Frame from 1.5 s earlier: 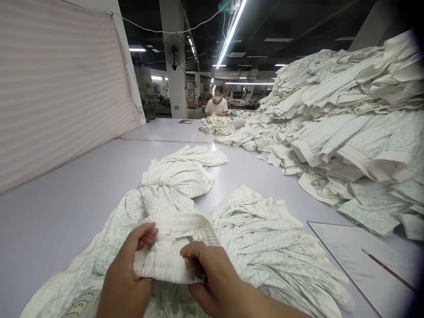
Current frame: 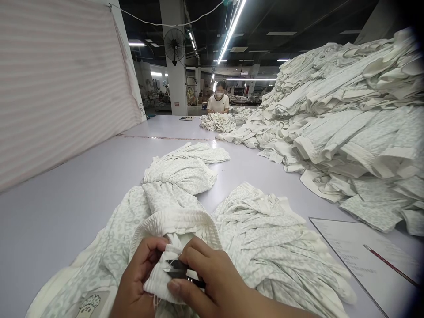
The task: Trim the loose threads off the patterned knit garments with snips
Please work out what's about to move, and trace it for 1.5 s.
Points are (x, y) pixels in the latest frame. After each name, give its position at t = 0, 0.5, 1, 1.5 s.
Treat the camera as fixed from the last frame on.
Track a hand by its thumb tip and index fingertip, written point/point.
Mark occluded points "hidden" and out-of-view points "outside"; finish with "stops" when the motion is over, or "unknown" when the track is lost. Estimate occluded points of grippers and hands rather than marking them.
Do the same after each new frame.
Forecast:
black thread snips: (185, 274) (190, 288) (184, 288) (178, 313)
left hand: (180, 266)/(168, 250) (181, 265)/(167, 250) (174, 277)/(165, 250) (168, 286)/(168, 252)
right hand: (172, 287)/(178, 279) (174, 311)/(178, 296) (168, 305)/(176, 291) outside/(182, 317)

